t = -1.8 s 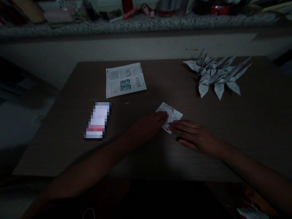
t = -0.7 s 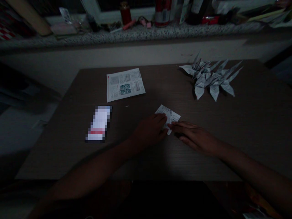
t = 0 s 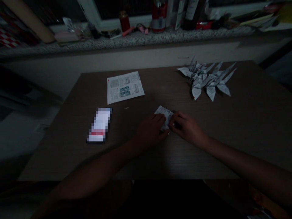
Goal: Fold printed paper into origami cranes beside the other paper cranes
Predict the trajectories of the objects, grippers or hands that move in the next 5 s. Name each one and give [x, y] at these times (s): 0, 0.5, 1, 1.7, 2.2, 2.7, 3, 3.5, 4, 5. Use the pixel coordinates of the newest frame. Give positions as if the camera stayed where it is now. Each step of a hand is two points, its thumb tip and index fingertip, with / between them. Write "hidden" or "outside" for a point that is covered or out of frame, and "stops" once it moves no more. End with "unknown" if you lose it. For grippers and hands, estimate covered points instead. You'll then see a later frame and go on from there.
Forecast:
left hand: [168, 131]/[167, 121] [168, 131]/[167, 120] [169, 131]/[167, 120] [170, 135]/[167, 120] [156, 125]/[162, 119] [152, 123]/[156, 120] [156, 120]/[156, 119] [161, 118]/[159, 115] [161, 117]/[160, 113] [165, 135]/[167, 123]
right hand: [171, 125]/[170, 126] [171, 113]/[172, 115] [171, 114]/[168, 111] [171, 126]/[166, 115] [171, 127]/[165, 118] [171, 128]/[165, 120] [171, 129]/[164, 122] [171, 133]/[164, 124] [172, 132]/[163, 127] [173, 126]/[167, 118]

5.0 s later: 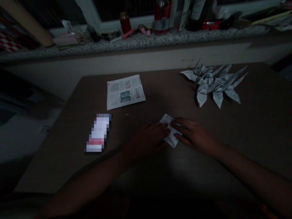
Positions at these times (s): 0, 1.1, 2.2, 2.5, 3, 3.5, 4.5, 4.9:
left hand: [167, 145]/[170, 132] [169, 146]/[171, 130] [168, 146]/[170, 130] [164, 146]/[168, 132] [165, 152]/[171, 135] [167, 157]/[173, 139] [167, 166]/[177, 151] [167, 164]/[175, 147]

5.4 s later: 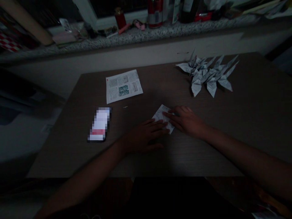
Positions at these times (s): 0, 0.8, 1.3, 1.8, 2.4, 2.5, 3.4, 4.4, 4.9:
left hand: [162, 148]/[170, 133] [163, 148]/[171, 134] [160, 140]/[167, 127] [161, 132]/[162, 119] [157, 122]/[158, 113] [156, 123]/[158, 112] [155, 122]/[158, 114] [162, 142]/[169, 130] [160, 143]/[170, 134]
right hand: [171, 122]/[163, 114] [169, 124]/[163, 113] [168, 131]/[163, 113] [168, 130]/[163, 113] [168, 131]/[162, 113] [168, 131]/[162, 113] [168, 131]/[163, 113] [174, 110]/[175, 111] [174, 110]/[175, 111]

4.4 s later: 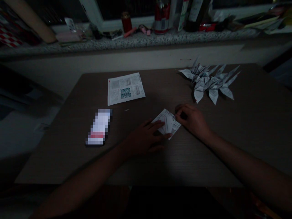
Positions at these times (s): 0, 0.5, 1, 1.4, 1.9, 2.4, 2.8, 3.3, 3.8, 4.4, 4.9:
small folded square of printed paper: [167, 123] [166, 123] [163, 124] [162, 123] [162, 122] [165, 119] [164, 117] [165, 121] [164, 121] [165, 126] [165, 125]
left hand: [163, 148]/[171, 136] [162, 149]/[172, 140] [162, 142]/[166, 128] [158, 134]/[160, 125] [160, 138]/[160, 125] [153, 123]/[156, 122] [152, 117]/[151, 108] [160, 135]/[165, 126] [161, 138]/[164, 126] [165, 150]/[169, 138] [165, 148]/[169, 139]
right hand: [177, 115]/[178, 117] [176, 116]/[177, 117] [176, 129]/[169, 123] [173, 135]/[167, 127] [173, 131]/[167, 128] [174, 125]/[171, 117] [175, 120]/[176, 117] [176, 121]/[173, 117] [179, 125]/[172, 122] [174, 119]/[174, 121] [171, 119]/[174, 120]

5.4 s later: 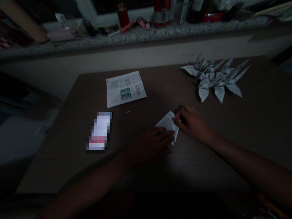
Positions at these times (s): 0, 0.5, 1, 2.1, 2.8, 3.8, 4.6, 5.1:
left hand: [171, 152]/[175, 140] [171, 152]/[176, 139] [171, 151]/[176, 139] [169, 154]/[177, 142] [169, 154]/[176, 142] [167, 160]/[176, 147] [169, 153]/[177, 142] [169, 152]/[176, 140]

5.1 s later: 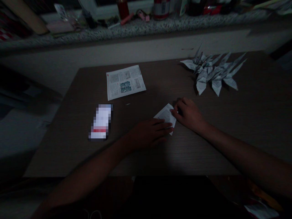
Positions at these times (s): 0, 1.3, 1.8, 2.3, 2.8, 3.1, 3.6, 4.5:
left hand: [166, 141]/[173, 131] [167, 147]/[174, 129] [170, 147]/[175, 130] [169, 148]/[174, 132] [169, 148]/[173, 132] [169, 146]/[174, 132] [167, 150]/[175, 137] [167, 150]/[174, 137]
right hand: [172, 111]/[175, 112] [171, 110]/[174, 112] [174, 118]/[177, 117] [175, 122]/[176, 122] [179, 108]/[181, 110] [179, 119]/[173, 113] [177, 134]/[170, 117] [179, 124]/[174, 108]

